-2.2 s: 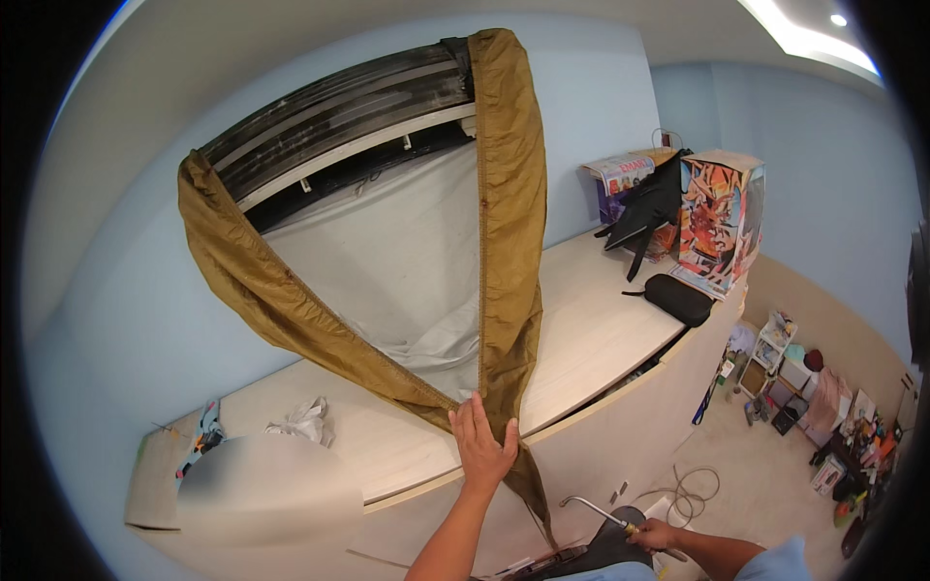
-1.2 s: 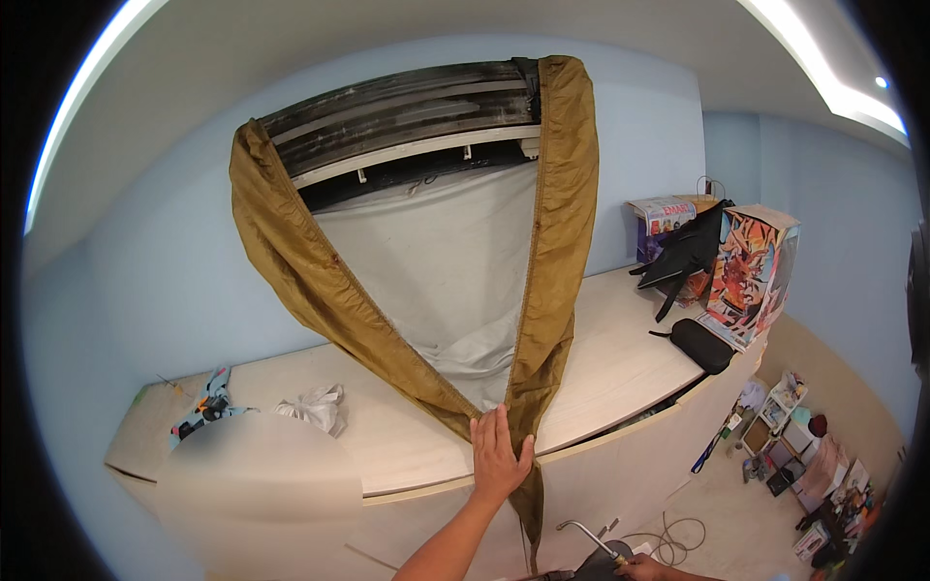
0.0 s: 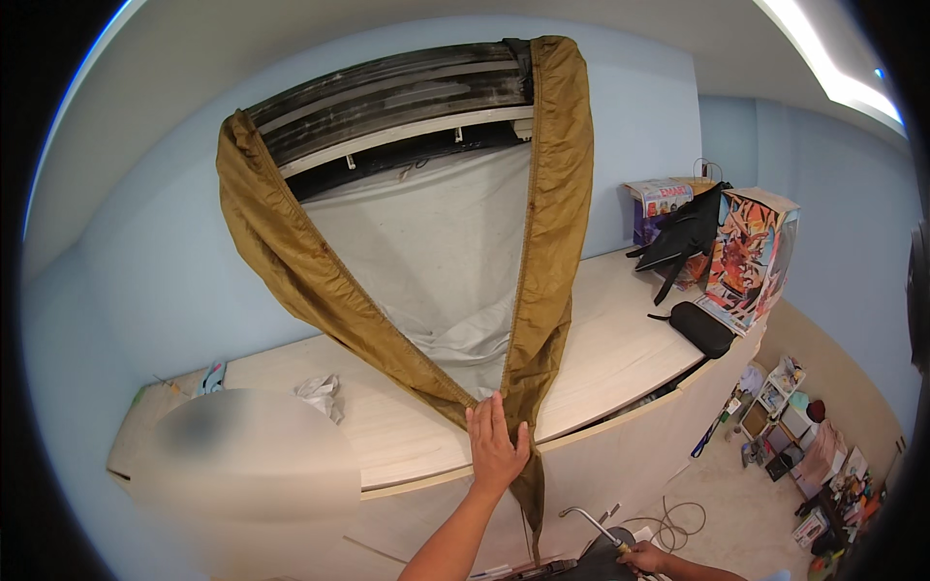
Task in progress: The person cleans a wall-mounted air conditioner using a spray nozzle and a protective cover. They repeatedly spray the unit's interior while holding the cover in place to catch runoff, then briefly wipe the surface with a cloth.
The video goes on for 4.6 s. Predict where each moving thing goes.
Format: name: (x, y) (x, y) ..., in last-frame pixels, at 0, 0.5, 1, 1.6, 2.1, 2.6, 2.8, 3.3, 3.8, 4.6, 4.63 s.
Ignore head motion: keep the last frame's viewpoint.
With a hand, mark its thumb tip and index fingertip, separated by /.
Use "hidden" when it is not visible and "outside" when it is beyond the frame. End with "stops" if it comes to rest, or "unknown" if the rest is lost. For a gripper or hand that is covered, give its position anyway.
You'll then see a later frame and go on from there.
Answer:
metal spray wand with hose: (623, 548) (622, 548) (620, 549) (618, 549) (630, 551) (628, 548) (617, 546) (593, 553) (594, 550) (611, 546) (612, 546)
left hand: (523, 426)/(496, 393) (523, 426)/(496, 393) (522, 426)/(495, 393) (518, 427)/(490, 394) (513, 420)/(489, 390) (514, 422)/(493, 390) (507, 422)/(487, 391) (492, 421)/(470, 393) (490, 421)/(467, 391) (520, 433)/(494, 400) (520, 433)/(494, 399)
right hand: (615, 560)/(628, 567) (615, 560)/(628, 566) (614, 561)/(628, 568) (610, 561)/(620, 570) (621, 562)/(627, 572) (616, 563)/(624, 573) (606, 560)/(614, 570) (586, 558)/(591, 579) (585, 556)/(596, 577) (600, 556)/(609, 571) (600, 556)/(610, 570)

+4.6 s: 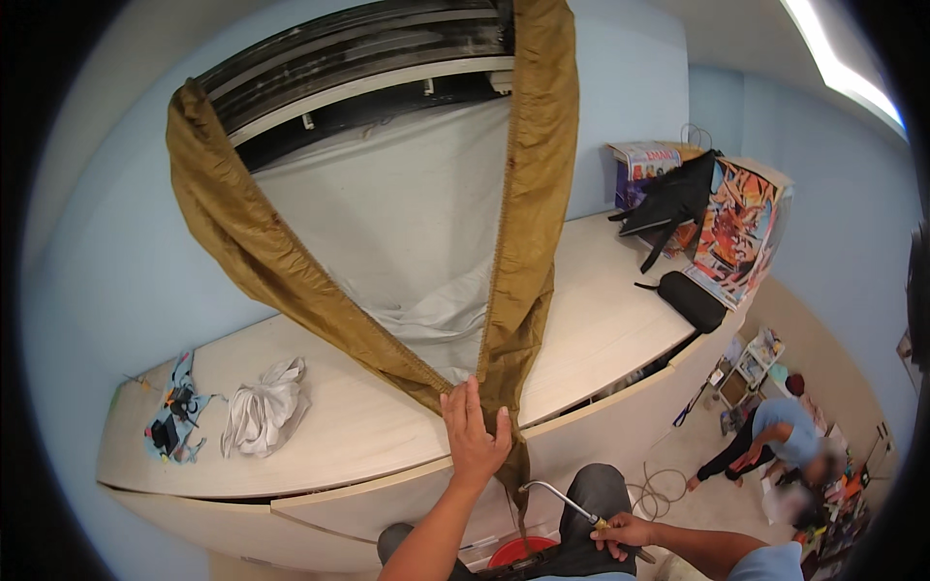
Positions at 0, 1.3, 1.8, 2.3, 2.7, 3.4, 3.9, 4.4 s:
metal spray wand with hose: (602, 524) (605, 520) (584, 525) (524, 519) (540, 513) stops
brown protective cleaning cover: (503, 290) (499, 299) (498, 307) (498, 314) (493, 320) (487, 363) (493, 379) (489, 376)
left hand: (501, 413)/(471, 377) (500, 407)/(469, 372) (494, 405)/(465, 373) (491, 402)/(463, 368) (486, 402)/(459, 369) (492, 396)/(466, 364) stops
right hand: (591, 535)/(601, 549) (595, 531)/(605, 545) (572, 540)/(589, 549) (509, 523)/(534, 538) (537, 526)/(537, 520) outside outside outside

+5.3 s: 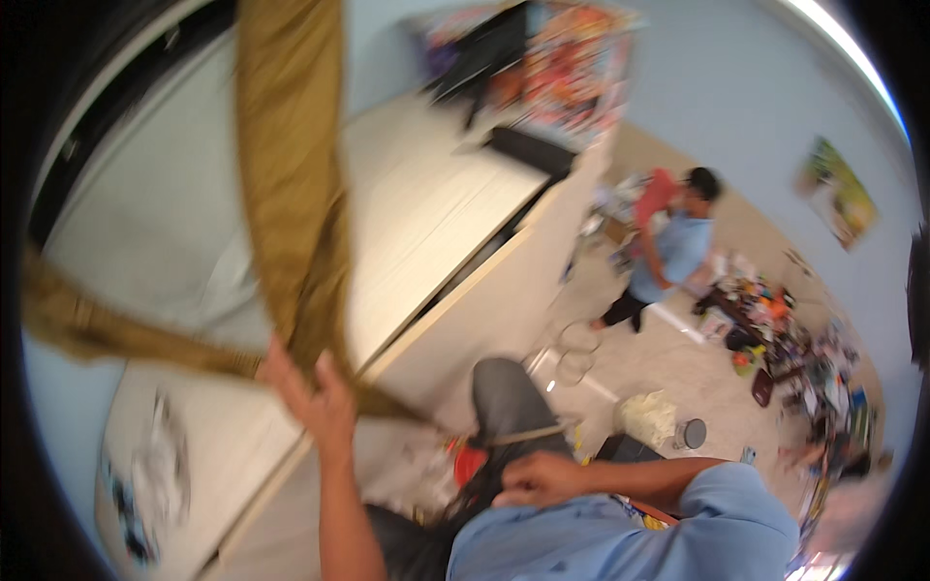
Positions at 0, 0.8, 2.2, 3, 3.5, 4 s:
metal spray wand with hose: (458, 442) (458, 442) (451, 441) (496, 405) (608, 103) hidden
brown protective cleaning cover: (295, 261) (286, 182) (271, 224) (270, 223) (247, 179) (124, 239)
left hand: (320, 357)/(273, 339) (295, 360)/(255, 343) (323, 362)/(274, 340) (324, 360)/(273, 338) (291, 350)/(247, 317) (212, 440)/(161, 376)
right hand: (501, 507)/(523, 491) (475, 479)/(495, 477) (461, 453)/(458, 439) (537, 409)/(494, 418) (817, 279)/(530, 67) unknown

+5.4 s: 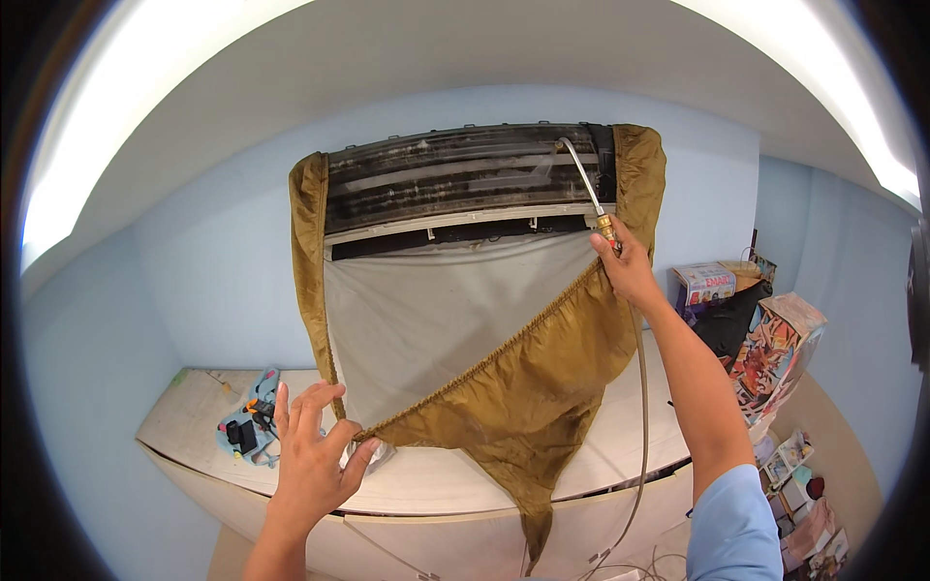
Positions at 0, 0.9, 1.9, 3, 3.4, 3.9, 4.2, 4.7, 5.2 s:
metal spray wand with hose: (606, 225) (639, 227) (643, 220) (522, 205) (534, 202) (558, 209) (525, 209) (556, 199) (508, 205)
brown protective cleaning cover: (516, 363) (530, 368) (537, 353) (478, 364) (475, 367) (472, 371) (462, 365) (460, 357) (462, 356)
left hand: (370, 446)/(351, 439) (390, 433)/(377, 416) (398, 414)/(379, 405) (360, 427)/(332, 423) (356, 426)/(331, 422) (371, 420)/(339, 425) (362, 418)/(339, 422) (331, 351)/(323, 382) (319, 350)/(266, 312)
right hand: (593, 239)/(610, 223) (647, 226)/(633, 230) (651, 219)/(640, 221) (524, 203)/(520, 202) (537, 201)/(532, 201) (560, 208)/(555, 208) (528, 208)/(525, 207) (556, 200)/(552, 198) (509, 208)/(510, 203)

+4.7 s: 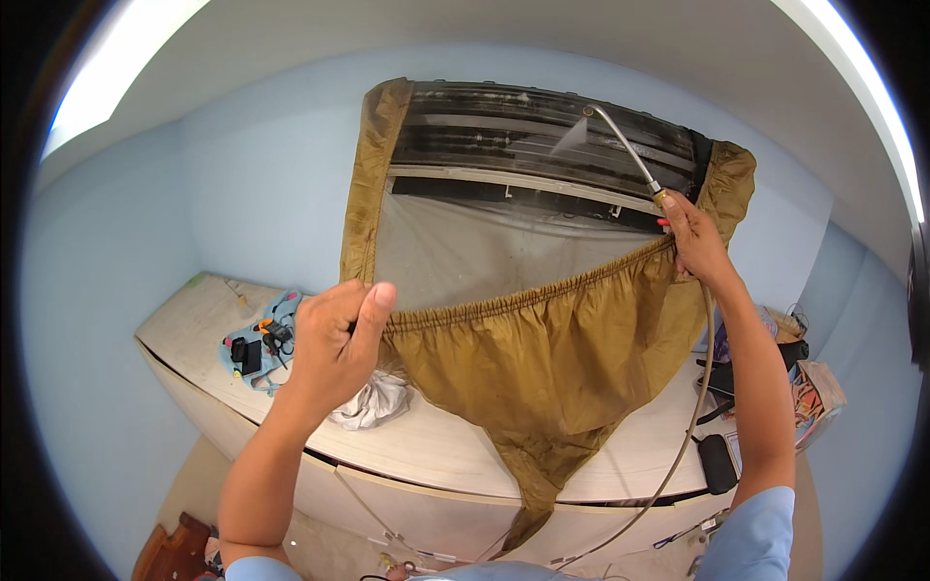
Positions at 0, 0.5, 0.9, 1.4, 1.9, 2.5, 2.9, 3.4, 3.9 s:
metal spray wand with hose: (663, 198) (612, 188) (582, 173) (543, 161) (487, 149) (427, 143) (441, 139) (516, 131) (638, 100)
brown protective cleaning cover: (545, 341) (537, 338) (521, 335) (504, 312) (465, 302) (448, 291) (461, 292) (488, 300) (513, 305)
left hand: (394, 299)/(371, 332) (371, 291)/(317, 233) (352, 280)/(327, 244) (315, 184)/(318, 204) (284, 159)/(291, 165) (286, 161)/(295, 155) (301, 155)/(309, 149) (322, 148)/(322, 140) (335, 136)/(334, 143)
right hand: (666, 199)/(655, 195) (616, 191)/(612, 185) (583, 176)/(581, 171) (543, 164)/(543, 154) (485, 152)/(486, 146) (425, 144)/(426, 144) (438, 140)/(442, 144) (518, 127)/(515, 130) (646, 90)/(638, 111)

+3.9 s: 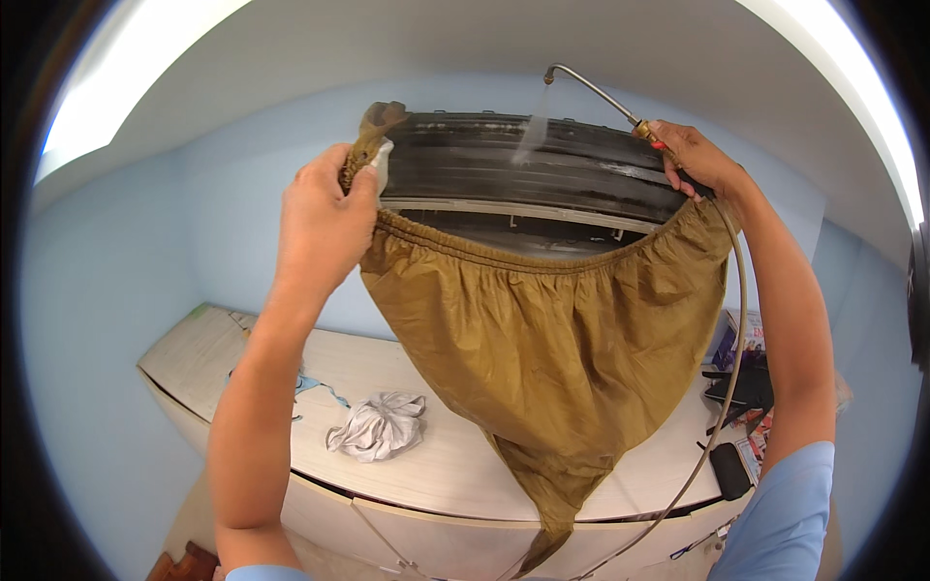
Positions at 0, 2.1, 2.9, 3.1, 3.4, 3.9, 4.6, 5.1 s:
metal spray wand with hose: (644, 131) (728, 175) (737, 177) (746, 182) (756, 187) (745, 179) (656, 151) (649, 139)
brown protective cleaning cover: (545, 334) (572, 344) (579, 343) (580, 342) (583, 344) (581, 342) (570, 334) (570, 331)
left hand: (366, 168)/(362, 175) (376, 176)/(379, 161) (379, 178)/(383, 161) (379, 179)/(382, 164) (382, 180)/(385, 163) (385, 179)/(388, 162) (375, 182)/(378, 164) (371, 183)/(375, 169)
right hand: (652, 122)/(643, 141) (738, 171)/(720, 181) (749, 176)/(736, 190) (756, 181)/(742, 194) (765, 185)/(750, 197) (754, 179)/(740, 191) (667, 149)/(654, 163) (657, 136)/(644, 152)

